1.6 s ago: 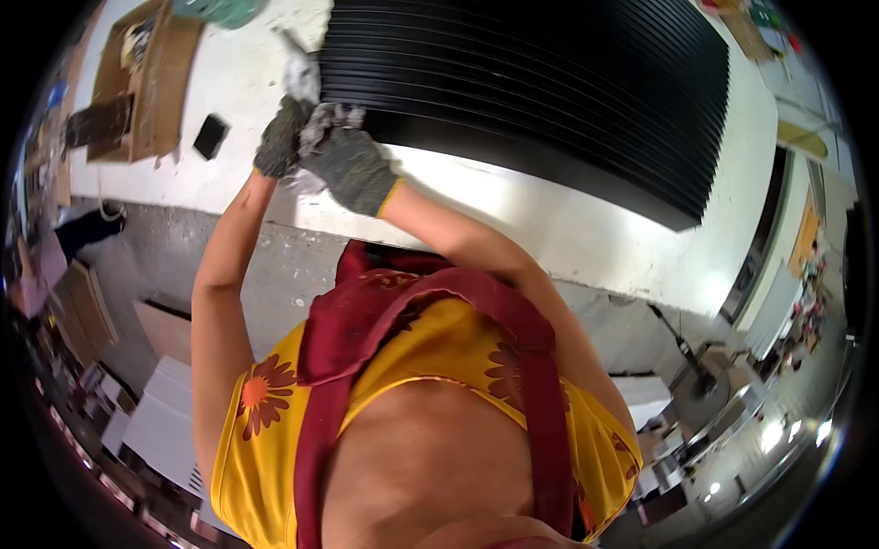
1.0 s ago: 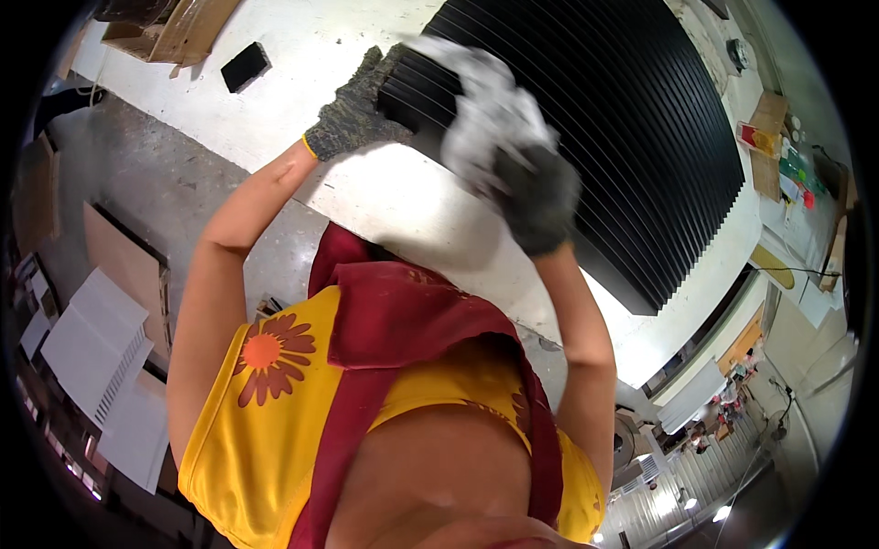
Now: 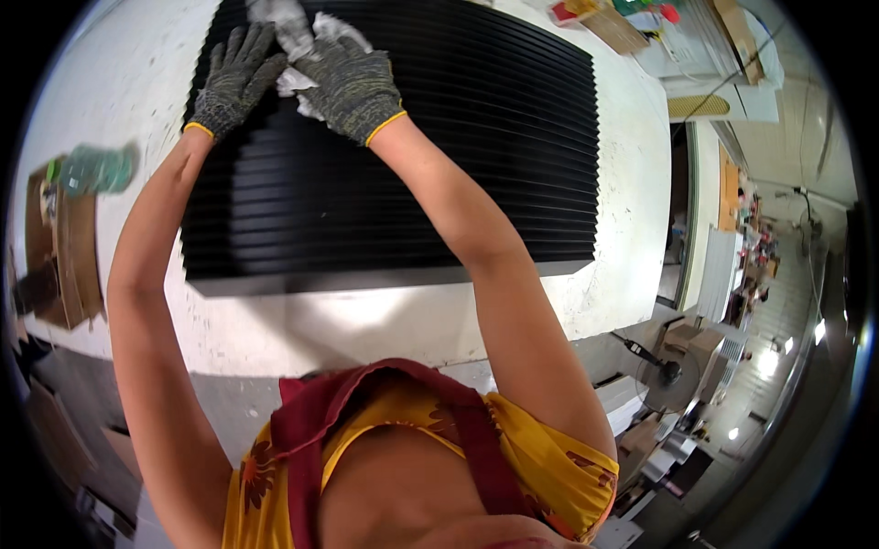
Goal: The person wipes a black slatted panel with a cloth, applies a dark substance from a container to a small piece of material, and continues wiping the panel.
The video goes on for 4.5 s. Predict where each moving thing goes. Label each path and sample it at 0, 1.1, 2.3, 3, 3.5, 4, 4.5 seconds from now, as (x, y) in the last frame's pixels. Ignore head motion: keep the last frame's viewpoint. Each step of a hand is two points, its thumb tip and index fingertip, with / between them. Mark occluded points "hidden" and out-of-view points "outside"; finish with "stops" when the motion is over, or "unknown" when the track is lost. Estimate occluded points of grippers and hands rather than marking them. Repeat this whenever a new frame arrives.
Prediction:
white-grey wiping cloth: (302, 44) (527, 27) (259, 15) (584, 74) (302, 15) (517, 78) (620, 151)
left hand: (266, 76)/(275, 44) (275, 70)/(265, 27) (256, 43)/(218, 20) (263, 53)/(234, 23) (238, 51)/(222, 26) (233, 46)/(216, 20) (260, 140)/(265, 89)
right hand: (313, 86)/(322, 50) (517, 45)/(549, 42) (291, 20)/(272, 11) (560, 75)/(575, 76) (312, 45)/(303, 24) (521, 93)/(515, 98) (609, 154)/(614, 150)

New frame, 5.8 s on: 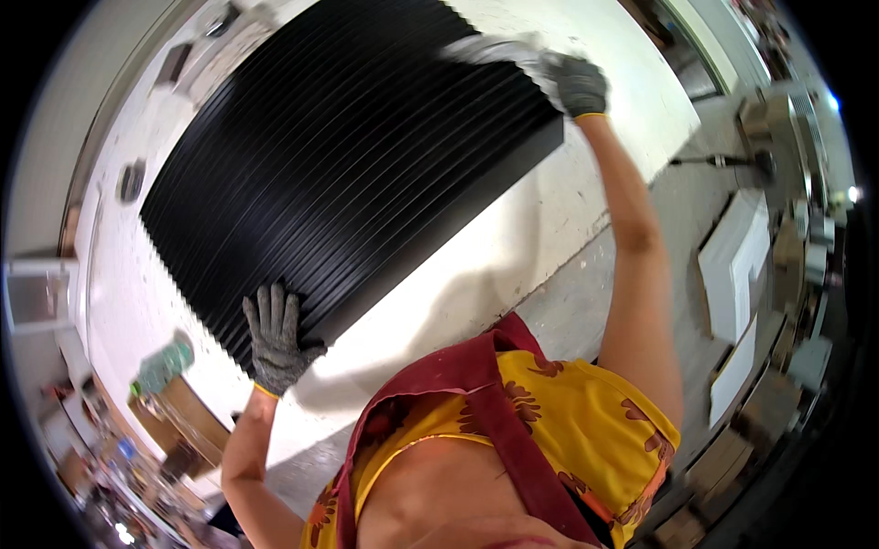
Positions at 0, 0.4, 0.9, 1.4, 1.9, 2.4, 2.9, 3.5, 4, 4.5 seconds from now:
white-grey wiping cloth: (519, 59) (504, 79) (210, 316) (417, 46) (188, 306) (357, 17) (169, 210) outside (157, 246) (320, 93)
left hand: (325, 347)/(291, 295) (304, 352)/(231, 358) (306, 347)/(270, 333) (308, 356)/(247, 324) (301, 345)/(237, 320) (303, 367)/(240, 336) (308, 369)/(247, 341) (309, 370)/(245, 338) (304, 367)/(238, 340) (302, 351)/(241, 329)
right hand: (555, 71)/(563, 71) (500, 85)/(502, 60) (220, 356)/(213, 342) (397, 69)/(409, 49) (183, 302)/(178, 296) (337, 43)/(345, 12) (184, 197)/(173, 187) (365, 4)/outside (172, 265)/(162, 254) (352, 88)/(352, 74)

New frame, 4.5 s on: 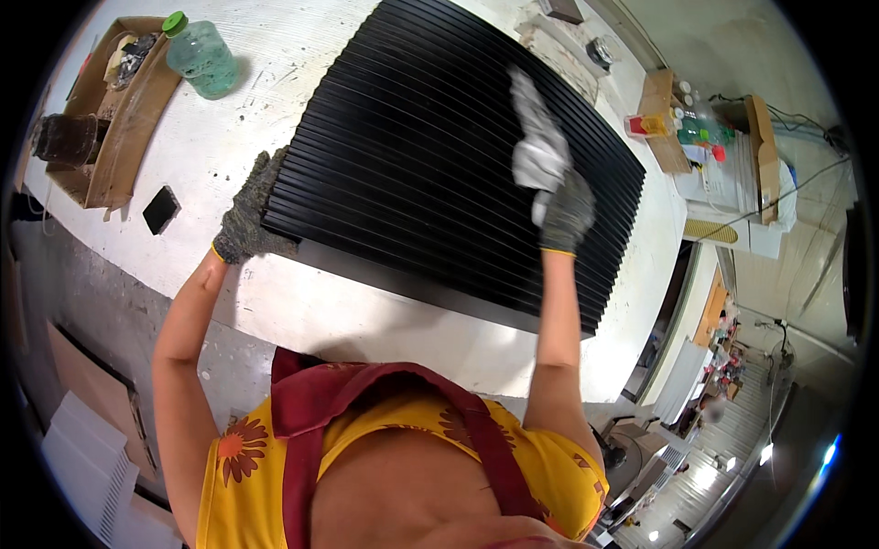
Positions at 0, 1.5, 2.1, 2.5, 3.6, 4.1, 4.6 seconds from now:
white-grey wiping cloth: (541, 151) (559, 276) (374, 203) (597, 327) (584, 313) (502, 246) (525, 317)
left hand: (302, 244)/(288, 156) (297, 238)/(281, 165) (289, 232)/(277, 163) (293, 235)/(271, 169) (295, 231)/(263, 166) (280, 231)/(251, 167) (281, 228)/(250, 167)
right hand: (556, 180)/(565, 175) (534, 294)/(552, 281) (395, 257)/(394, 237) (601, 319)/(605, 316) (581, 331)/(590, 320) (508, 292)/(518, 280) (513, 335)/(526, 326)

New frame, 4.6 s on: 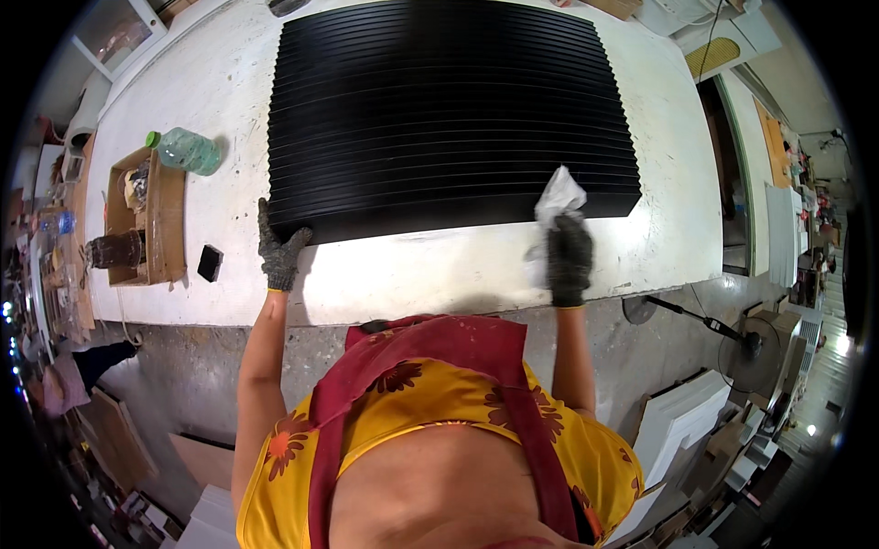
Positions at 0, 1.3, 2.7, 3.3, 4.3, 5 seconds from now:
white-grey wiping cloth: (558, 209) (436, 256) stops
small black rectangular piece: (209, 262) (209, 262) (211, 323) (191, 326) (173, 302) (163, 299)
brown-stained cut plastic bottle cover: (114, 250) (114, 250) (114, 250) (96, 284) (193, 197) (193, 197)
narrow dark metal spatula: hidden hidden hidden hidden (151, 163) (130, 174)
left hand: (310, 232)/(267, 201) (288, 256)/(240, 239) (225, 330)/(211, 324) (203, 333)/(189, 323) (187, 314)/(167, 305) (178, 311)/(160, 302)
right hand: (556, 232)/(561, 216) (311, 312)/(282, 280) (122, 274)/(102, 247) (89, 254)/(78, 239) (152, 167)/(159, 146) (137, 182)/(141, 168)

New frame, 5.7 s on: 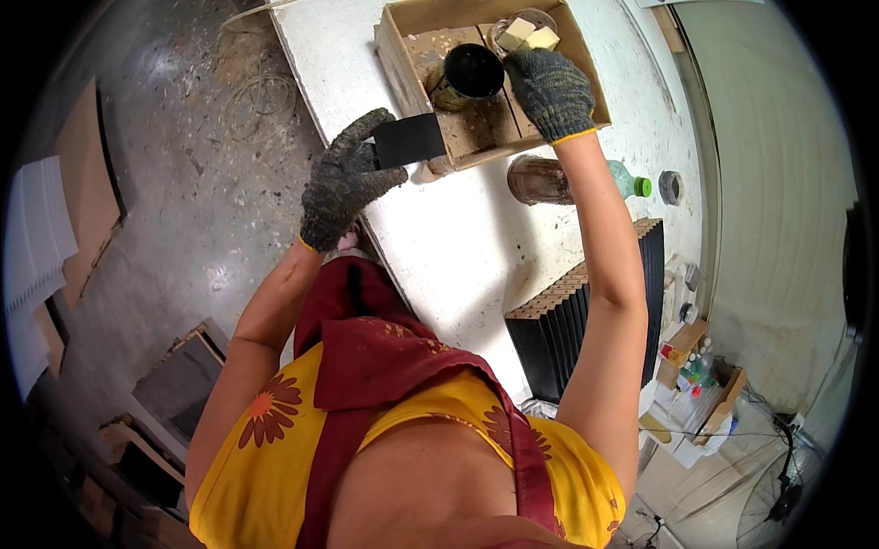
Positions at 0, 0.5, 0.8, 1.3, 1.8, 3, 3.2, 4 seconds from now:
small black rectangular piece: (408, 140) (411, 143) (413, 139) (422, 126) (435, 80) (446, 68) (448, 70) (431, 65)
narrow dark metal spatula: (497, 58) (478, 68) (484, 65) (495, 66) (497, 78) (484, 90) (489, 102) (501, 85)
left hand: (402, 176)/(385, 118) (403, 176)/(386, 118) (402, 173)/(386, 113) (411, 161)/(396, 105) (424, 113)/(408, 61) (433, 100)/(415, 53) (433, 104)/(418, 55) (424, 99)/(401, 51)
right hand: (506, 71)/(511, 66) (486, 63)/(491, 59) (495, 63)/(501, 59) (500, 74)/(505, 69) (515, 93)/(517, 87) (509, 125)/(505, 103) (501, 125)/(503, 107) (521, 106)/(515, 90)

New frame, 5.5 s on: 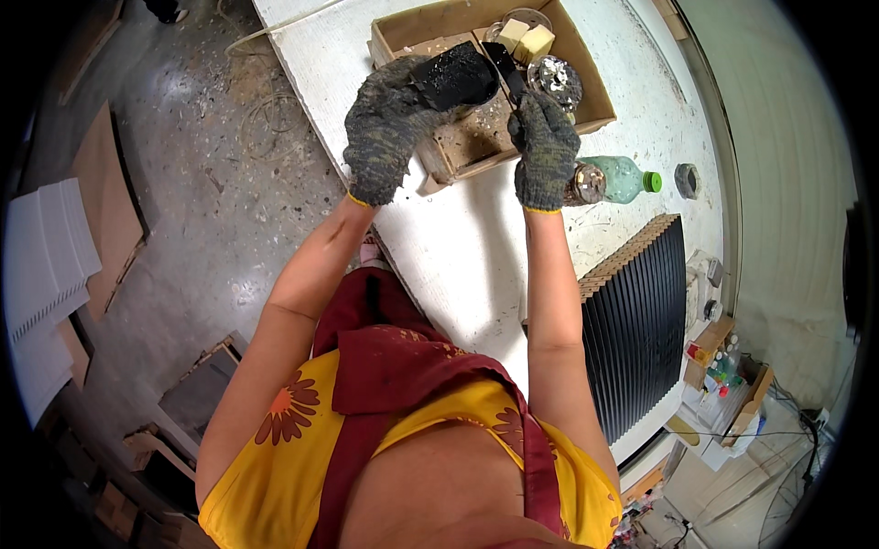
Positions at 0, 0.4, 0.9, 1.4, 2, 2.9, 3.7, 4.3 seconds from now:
small black rectangular piece: (450, 75) (453, 72) (452, 73) (442, 74) (452, 77) (469, 81) (466, 92) (458, 89)
narrow dark metal spatula: (505, 69) (493, 102) (484, 113) (503, 101) (475, 105) (472, 114) (479, 119) (519, 102)
left hand: (444, 111)/(422, 64) (439, 107)/(417, 60) (433, 110)/(410, 60) (423, 103)/(409, 64) unknown
right hand: (521, 104)/(520, 93) (504, 122)/(499, 116) (501, 127)/(500, 119) (541, 138)/(529, 113) (493, 120)/(494, 110) (490, 134)/(491, 124) (498, 133)/(502, 124) (523, 139)/(522, 130)

